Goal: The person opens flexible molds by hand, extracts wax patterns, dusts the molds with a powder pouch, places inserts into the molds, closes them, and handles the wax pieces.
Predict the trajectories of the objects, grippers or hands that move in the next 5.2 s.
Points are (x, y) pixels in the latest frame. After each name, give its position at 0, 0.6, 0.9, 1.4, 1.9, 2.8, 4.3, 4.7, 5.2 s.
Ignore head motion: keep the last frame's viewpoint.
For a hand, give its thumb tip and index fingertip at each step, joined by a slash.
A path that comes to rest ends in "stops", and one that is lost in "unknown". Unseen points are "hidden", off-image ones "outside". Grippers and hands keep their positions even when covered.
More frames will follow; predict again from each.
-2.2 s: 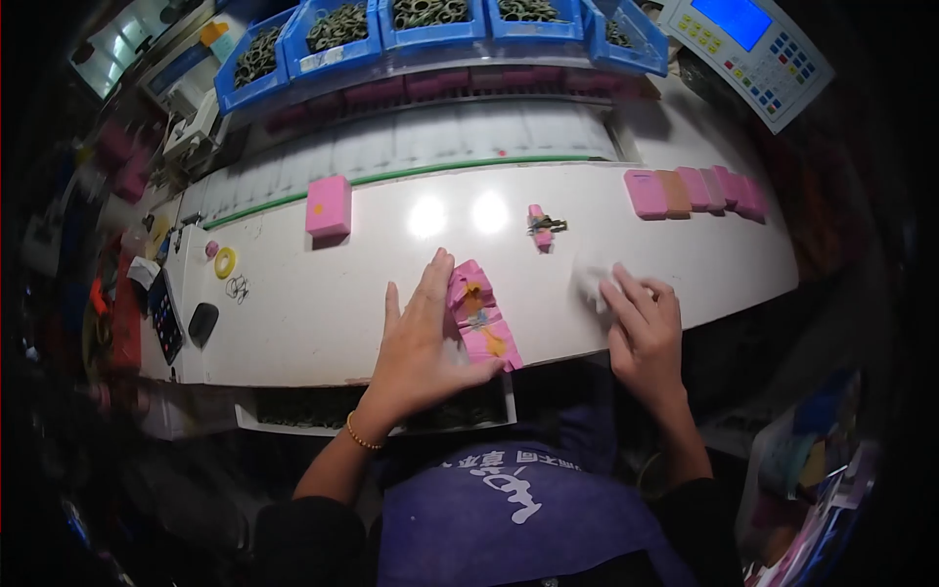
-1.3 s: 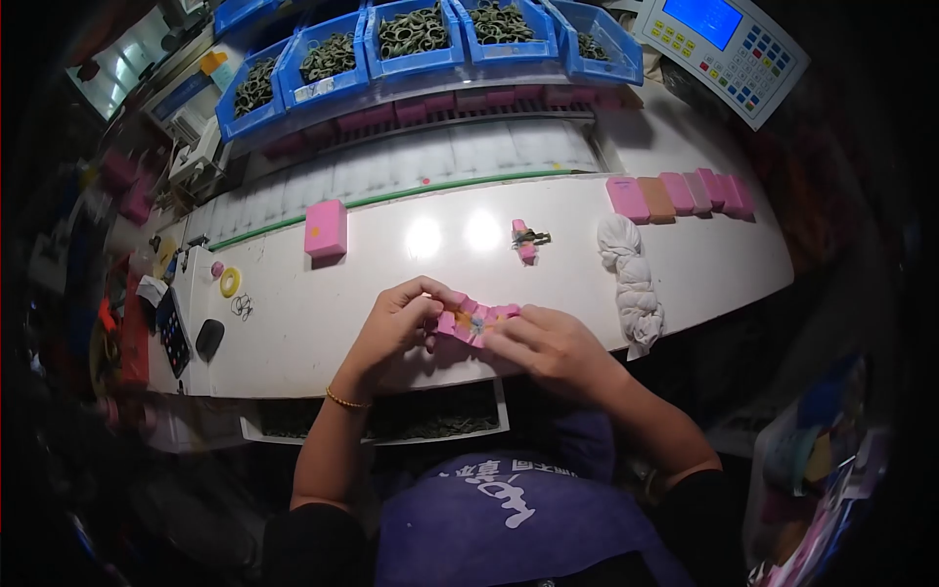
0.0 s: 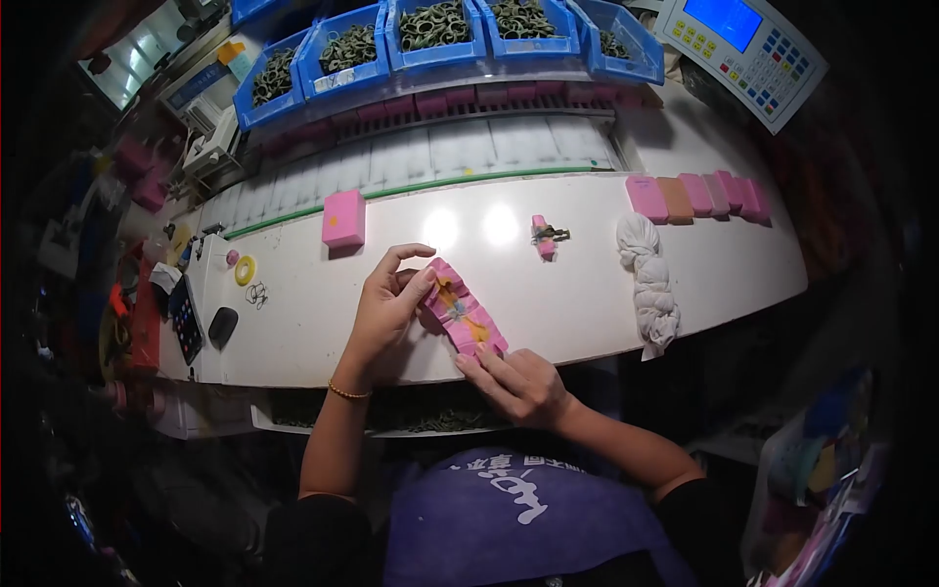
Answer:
pink flexible mold: (462, 311) (464, 313) (464, 315) (430, 285) stops
dark green wax ring pattern: (552, 235) (552, 235) (552, 235) (552, 235) (552, 318) (504, 290) (513, 306) stops
small pink and blue mold insert: (546, 248) (546, 248) (546, 248) (546, 248) (535, 320) (509, 312) (509, 314) (501, 318) (518, 337)
small pink and blue mold insert: (538, 223) (538, 223) (538, 223) (538, 223) (538, 223) (538, 223) (538, 223) (541, 337) (552, 330)
left hand: (432, 270)/(432, 255) (451, 276)/(452, 267) (456, 280)/(459, 276) (420, 270)/(428, 264) (529, 322)/(541, 285) (500, 295)/(520, 316) (513, 325)/(510, 308) (506, 329)/(503, 313) (511, 351)/(514, 327)
right hand: (489, 380)/(464, 357) (476, 387)/(449, 362) (475, 391)/(447, 364) (549, 257)/(555, 188) (540, 327)/(534, 266) (540, 305)/(542, 279) (547, 291)/(548, 266) (547, 346)/(547, 324) (558, 341)/(556, 298)

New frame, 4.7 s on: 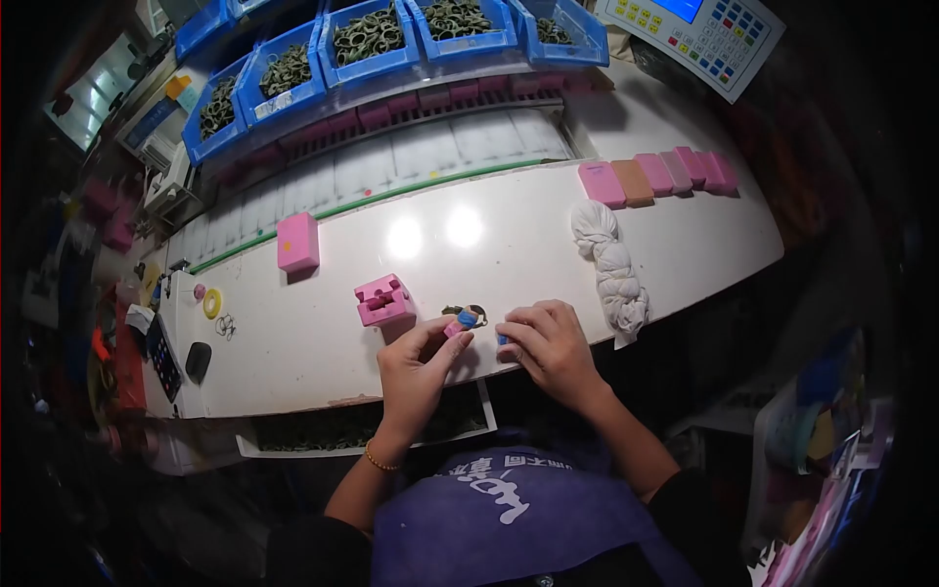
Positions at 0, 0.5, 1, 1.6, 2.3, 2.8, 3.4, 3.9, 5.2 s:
white cloth powder pouch: (610, 270) (610, 270) (610, 270) (610, 270) (610, 270) (610, 270) (610, 270) (511, 303) (581, 266)
small pink and blue mold insert: (459, 324) (476, 344) (483, 351) (491, 361) (490, 356) (497, 362) (495, 367) (476, 329) (487, 341)
small pink and blue mold insert: (503, 339) (510, 333) (508, 342) (509, 346) (510, 337) (507, 347) (493, 343) (466, 310) (488, 316)
left hand: (462, 336)/(458, 320) (467, 359)/(466, 335) (478, 365)/(477, 345) (482, 371)/(482, 348) (494, 371)/(489, 358) (496, 376)/(490, 351) (514, 386)/(500, 322) (488, 338)/(461, 295) (456, 351)/(440, 297)
right hand: (508, 349)/(504, 327) (513, 345)/(505, 302) (517, 348)/(516, 289) (520, 336)/(507, 334) (523, 336)/(511, 331) (518, 340)/(513, 342) (514, 324)/(511, 319) (550, 332)/(525, 293) (489, 357)/(483, 299)

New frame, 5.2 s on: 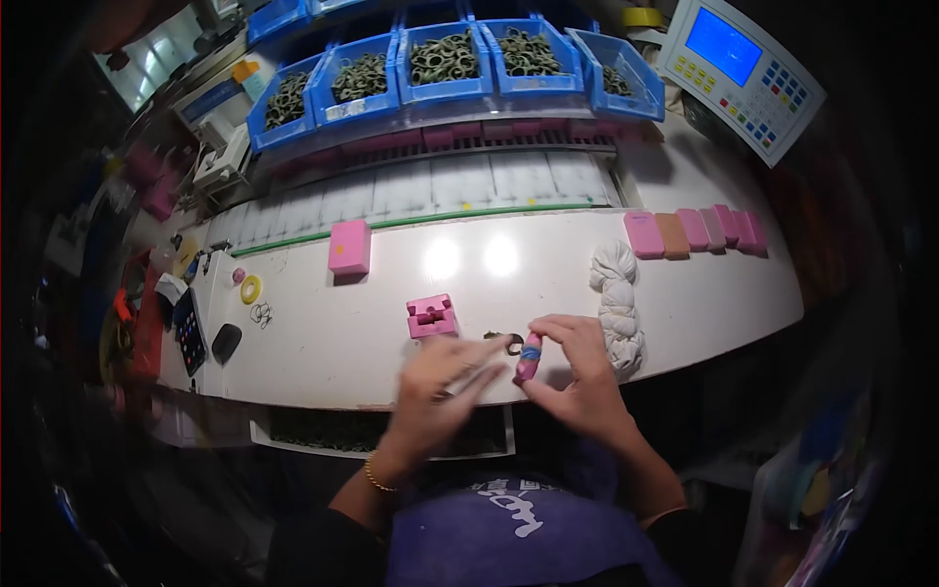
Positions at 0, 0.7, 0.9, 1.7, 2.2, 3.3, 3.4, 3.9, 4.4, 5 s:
pink flexible mold: (431, 317) (410, 345) (416, 343) (410, 350) (418, 406) (377, 194) (378, 177) (363, 194) stops
dark green wax ring pattern: (508, 342) (508, 342) (508, 342) (508, 342) (508, 342) (506, 342) (507, 340) (504, 346) (508, 367) (517, 371)
small pink and blue mold insert: (525, 368) (409, 344) (442, 349) hidden hidden hidden hidden hidden hidden hidden
small pink and blue mold insert: (531, 345) (407, 324) (442, 330) hidden hidden hidden hidden hidden hidden hidden
left hand: (499, 373)/(491, 321) (409, 328)/(416, 319) (404, 334)/(415, 318) (427, 382)/(434, 329) (424, 426)/(473, 379) (411, 207)/(377, 204) (403, 186)/(368, 180) (444, 287)/(436, 260) (495, 378)/(499, 363) (494, 383)/(498, 380)
right hand: (526, 383)/(531, 329) (406, 367)/(403, 308) (437, 368)/(438, 318) (426, 388)/(418, 317) (447, 432)/(431, 384) (516, 362)/(520, 333) (518, 358)/(523, 333) (517, 355)/(520, 338) (524, 367)/(519, 350) (526, 372)/(509, 358)

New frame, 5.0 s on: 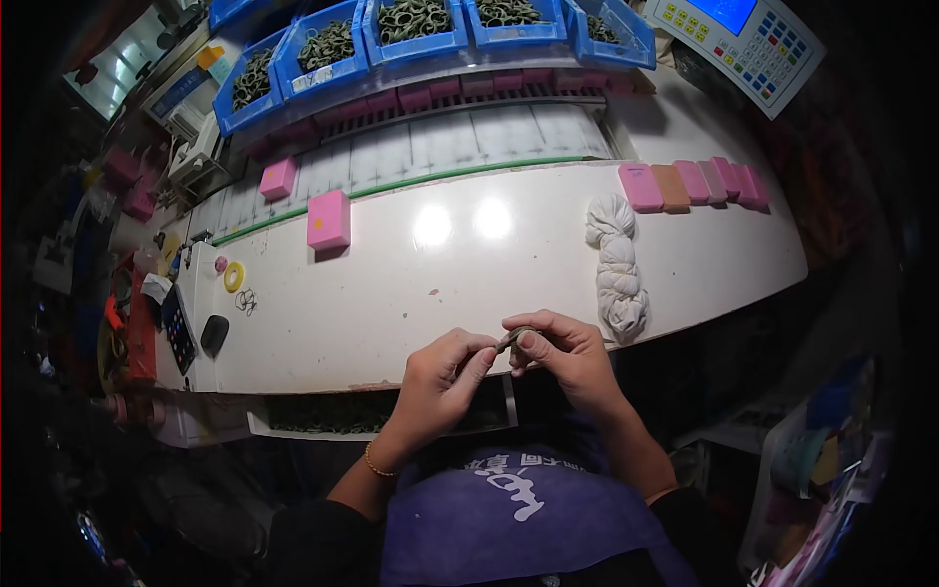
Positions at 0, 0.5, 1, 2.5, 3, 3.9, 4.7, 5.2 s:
pink flexible mold: (329, 220) (329, 220) (329, 220) (329, 220) (329, 220) (329, 220) (329, 220) (438, 275)
dark green wax ring pattern: (512, 339) (512, 337) (510, 351) (486, 181) hidden hidden hidden hidden
left hand: (488, 354)/(492, 350) (492, 352)/(490, 351) (491, 350)/(494, 357) (502, 185)/(487, 160) (387, 149)/(381, 138) (295, 121)/(300, 119) (316, 139)/(292, 140) (455, 305)/(415, 247)
right hand: (522, 340)/(503, 325) (521, 335)/(502, 321) (517, 349)/(501, 333) (559, 293)/(555, 282) (554, 306)/(550, 296) (549, 289)/(547, 278) (550, 296)/(548, 285) (519, 325)/(521, 292)

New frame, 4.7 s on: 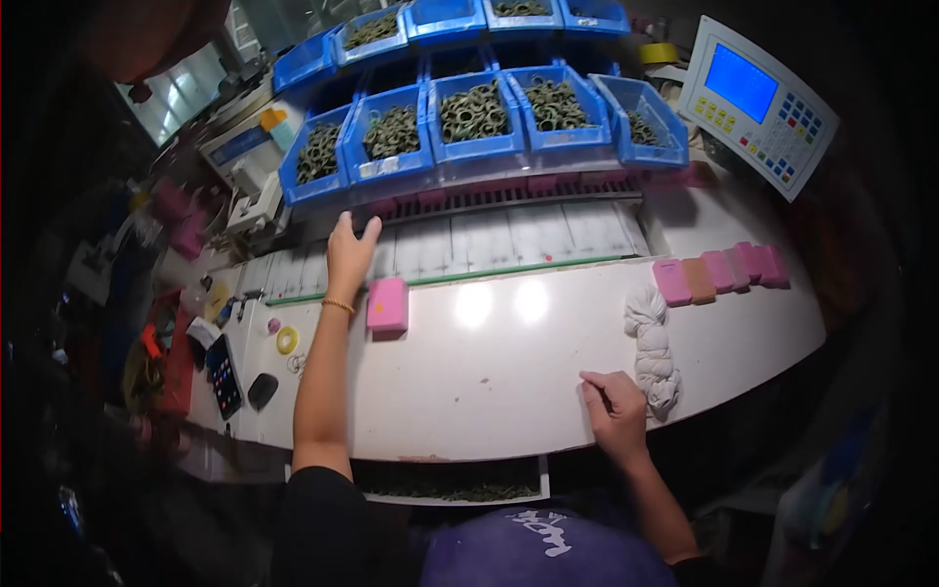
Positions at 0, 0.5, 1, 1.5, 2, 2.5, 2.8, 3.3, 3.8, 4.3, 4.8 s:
pink flexible mold: (387, 305) (492, 368) (522, 410) stops
left hand: (378, 223)/(354, 219) (505, 395)/(474, 343) (532, 427)/(518, 390) (531, 427)/(516, 393) (532, 425)/(519, 395) (542, 436)/(525, 398) (544, 437)/(527, 397) (546, 434)/(525, 398) (545, 433)/(524, 398) (551, 433)/(528, 398) (539, 427)/(523, 401)
right hand: (588, 388)/(587, 378) (560, 414)/(564, 386) (539, 433)/(541, 399) (537, 430)/(536, 403) (527, 430)/(533, 403) (547, 435)/(552, 391) (544, 430)/(535, 386) (538, 399)/(531, 385) (544, 375)/(536, 374) (552, 374)/(547, 361) (532, 380)/(514, 363)

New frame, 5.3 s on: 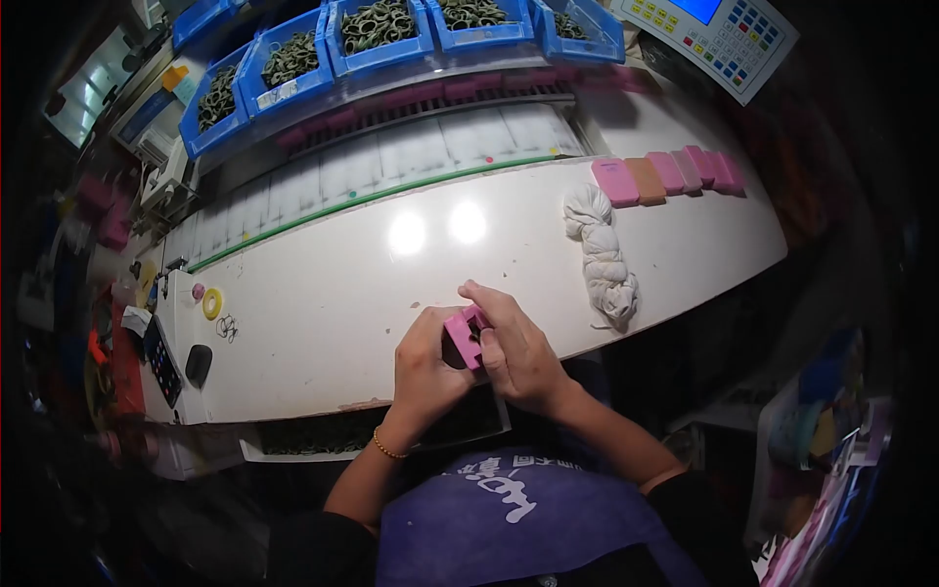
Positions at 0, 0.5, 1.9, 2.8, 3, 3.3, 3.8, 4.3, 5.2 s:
pink flexible mold: (467, 338) (473, 330) (479, 317) (479, 314) (477, 313) (476, 311) (474, 312) (462, 311) (507, 314)
dark green wax ring pattern: hidden (474, 330) (486, 316) (485, 314) (486, 312) (485, 310) (481, 310) (500, 294) (521, 252)
left hand: (489, 353)/(463, 319) (497, 353)/(465, 312) (489, 337)/(474, 287) (482, 335)/(466, 288) (477, 333)/(464, 287) (477, 331)/(467, 286) (477, 331)/(465, 286) (459, 326)/(455, 285) (520, 303)/(499, 227)
right hand: (472, 342)/(463, 290) (521, 303)/(526, 256) (482, 341)/(480, 303) (487, 324)/(488, 292) (488, 321)/(490, 291) (489, 321)/(493, 291) (485, 320)/(491, 311) (494, 308)/(500, 305) (515, 264)/(518, 248)

